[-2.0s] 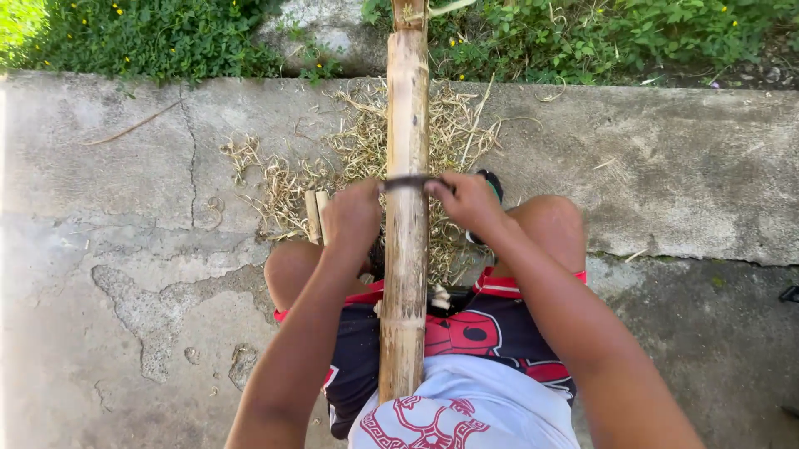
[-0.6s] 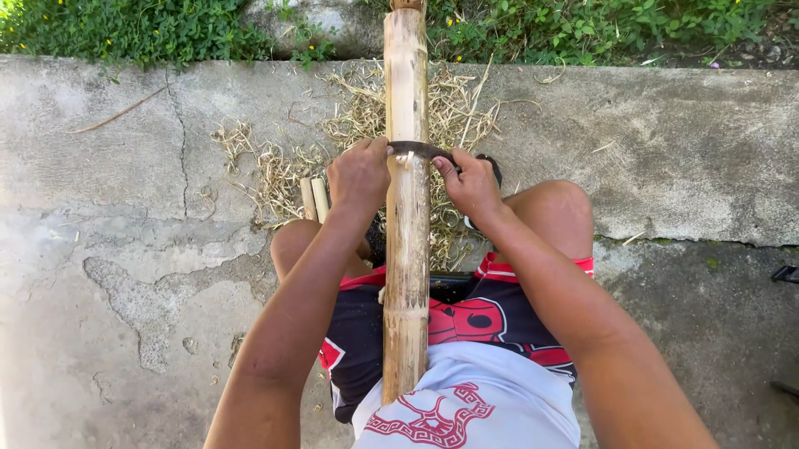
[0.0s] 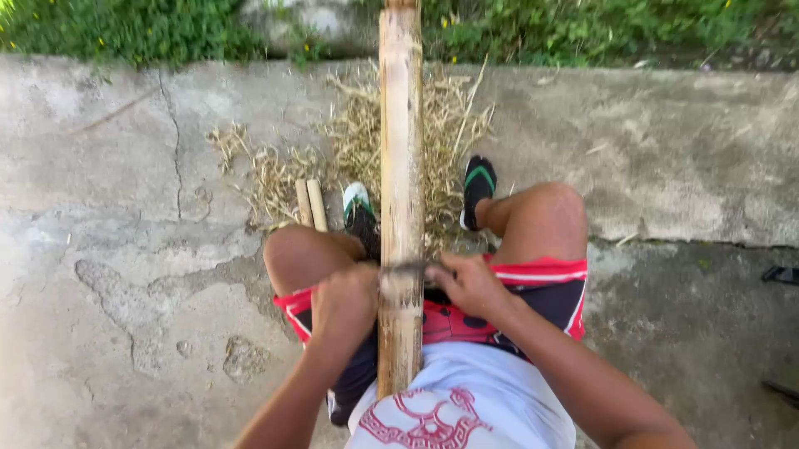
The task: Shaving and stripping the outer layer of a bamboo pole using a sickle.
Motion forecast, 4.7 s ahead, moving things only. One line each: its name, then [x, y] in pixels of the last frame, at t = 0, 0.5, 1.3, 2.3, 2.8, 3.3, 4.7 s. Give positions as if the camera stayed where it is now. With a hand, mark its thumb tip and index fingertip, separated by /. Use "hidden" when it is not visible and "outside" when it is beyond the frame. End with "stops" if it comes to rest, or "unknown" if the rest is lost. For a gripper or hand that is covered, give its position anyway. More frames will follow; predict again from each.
curved metal sickle: [409, 267] [408, 98] [415, 147] [423, 69] [410, 63] [405, 56] [406, 7]
left hand: [372, 267]/[374, 271] [371, 96]/[378, 107] [384, 144]/[381, 153] [389, 65]/[386, 55] [375, 48]/[365, 48] [369, 43]/[377, 57] outside/[371, 3]
right hand: [431, 259]/[446, 264] [425, 103]/[438, 119] [429, 155]/[448, 169] [448, 88]/[456, 75] [451, 62]/[448, 50] [448, 48]/[445, 43] [442, 15]/[448, 12]

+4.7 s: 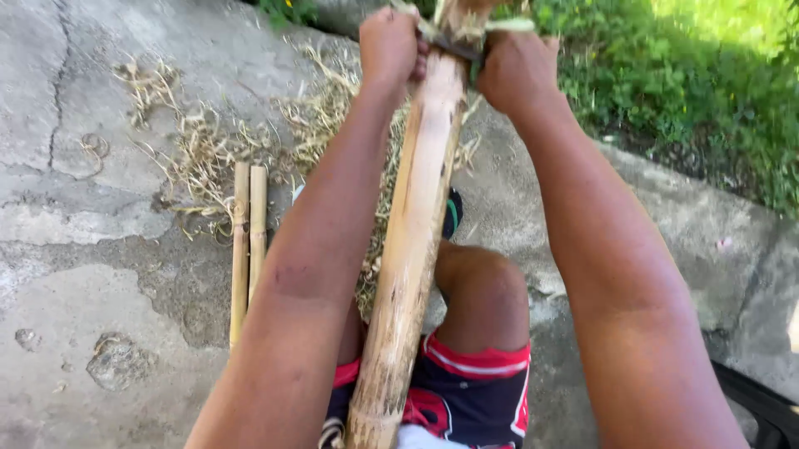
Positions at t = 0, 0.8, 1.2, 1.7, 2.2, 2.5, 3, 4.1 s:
curved metal sickle: [452, 46] [443, 41] [441, 99] [445, 35] [437, 76] [447, 51] [435, 90] [439, 106]
left hand: [409, 8]/[417, 27] [405, 22]/[412, 34] [401, 76]/[411, 89] [406, 23]/[410, 32] [403, 57]/[408, 72] [404, 12]/[413, 25] [400, 76]/[404, 89] [411, 70]/[418, 91]
right hand: [484, 69]/[489, 67] [495, 66]/[497, 65] [493, 96]/[496, 87] [488, 74]/[494, 62] [487, 85]/[490, 84] [487, 60]/[490, 59] [487, 91]/[489, 78] [477, 119]/[472, 106]

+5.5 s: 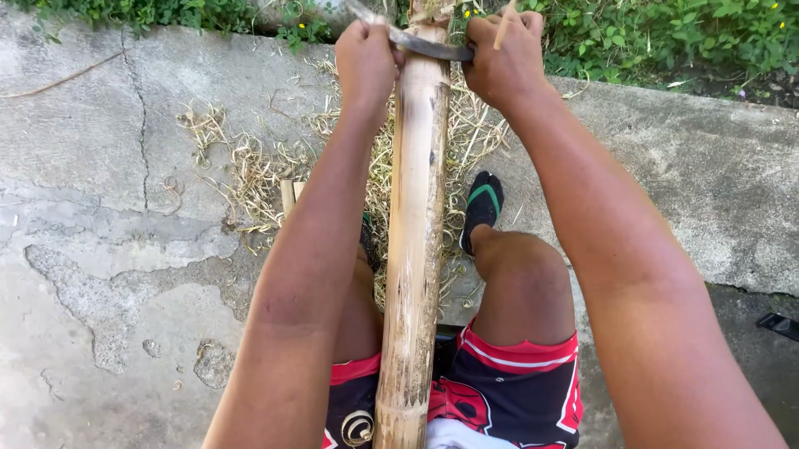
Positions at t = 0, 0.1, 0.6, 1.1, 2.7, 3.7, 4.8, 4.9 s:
curved metal sickle: [429, 49] [434, 38] [437, 87] [443, 49] [425, 89] [447, 22] [540, 218] [542, 176]
thick bamboo pole: [415, 234] [415, 234] [415, 234] [415, 234] [415, 234] [415, 234] [416, 256] [417, 244]
left hand: [382, 25]/[396, 39] [383, 13]/[396, 28] [399, 53]/[404, 75] [400, 12]/[412, 34] [395, 58]/[400, 80] outside/[407, 17] [447, 275]/[437, 252] [444, 262]/[413, 228]
right hand: [470, 57]/[478, 51] [468, 50]/[475, 43] [465, 98]/[473, 92] [473, 54]/[476, 57] [453, 94]/[463, 94] [457, 37]/[464, 35] [522, 237]/[534, 235] [537, 222]/[546, 222]

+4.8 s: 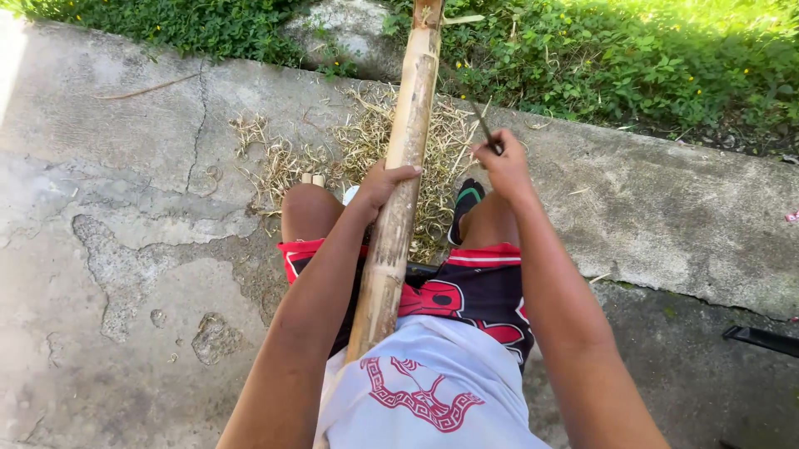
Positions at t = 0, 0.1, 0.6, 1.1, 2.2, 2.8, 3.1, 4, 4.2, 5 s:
curved metal sickle: [486, 128] [480, 84] [424, 45] outside [420, 2] [419, 27] outside [422, 12] [426, 30] [415, 156]
thick bamboo pole: [399, 193] [400, 183] [401, 146] stops
left hand: [417, 170]/[413, 168] [415, 157]/[395, 146] [396, 26]/[390, 16] outside outside [389, 26]/[382, 33] outside [397, 4]/[386, 8] [403, 22]/[390, 26] [382, 154]/[373, 157]
right hand: [474, 144]/[484, 147] [479, 119]/[489, 127] [444, 64]/[441, 86] [433, 5]/[442, 31] [436, 9]/[443, 34] [439, 29]/[447, 52] outside/[446, 15] [437, 19]/[451, 40] [441, 40]/[453, 60] [435, 153]/[446, 165]

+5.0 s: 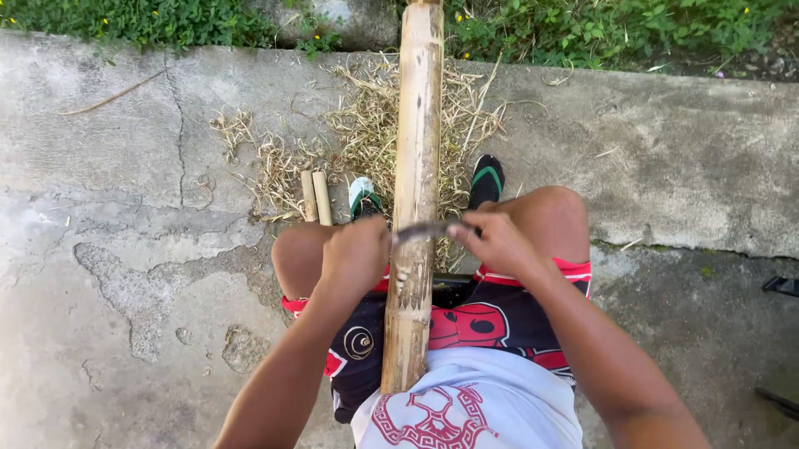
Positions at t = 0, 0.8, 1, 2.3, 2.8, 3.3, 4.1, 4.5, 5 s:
curved metal sickle: [429, 228] [426, 45] [426, 66] [422, 178] [425, 58] [421, 54] [423, 171] [420, 201] [421, 140]
left hand: [393, 230]/[382, 232] [392, 46]/[385, 51] [395, 65]/[384, 67] [384, 180]/[382, 185] [394, 55]/[385, 58] [388, 52]/[380, 55] [386, 167]/[378, 175] [379, 212]/[376, 210] [382, 132]/[379, 145]
right hand: [452, 226]/[464, 231] [444, 50]/[462, 68] [444, 72]/[465, 87] [444, 184]/[459, 195] [447, 64]/[460, 83] [441, 61]/[462, 78] [444, 183]/[464, 195] [443, 208]/[460, 215] [440, 153]/[461, 167]

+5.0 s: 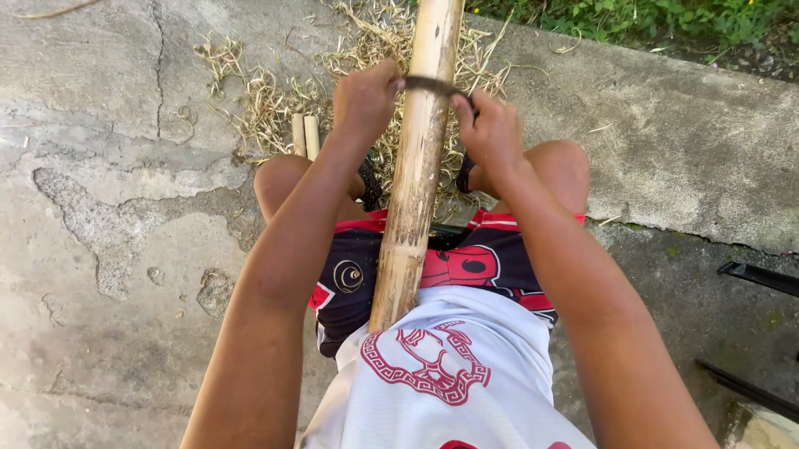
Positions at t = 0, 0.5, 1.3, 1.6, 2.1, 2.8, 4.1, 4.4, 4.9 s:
curved metal sickle: [436, 86] [430, 184] [414, 219] [434, 152] outside [458, 22] [454, 9] outside [432, 38]
left hand: [398, 74]/[392, 89] [398, 182]/[386, 179] [378, 210]/[375, 213] [395, 148]/[391, 154] outside [423, 6]/[413, 18] [418, 15]/[409, 23] outside [397, 46]/[387, 52]
right hand: [455, 99]/[472, 118] [456, 188]/[466, 202] [442, 213]/[458, 221] [454, 159]/[466, 170] outside/[479, 26] [477, 42]/[480, 69] [480, 6]/[489, 34] outside [453, 32]/[464, 49]

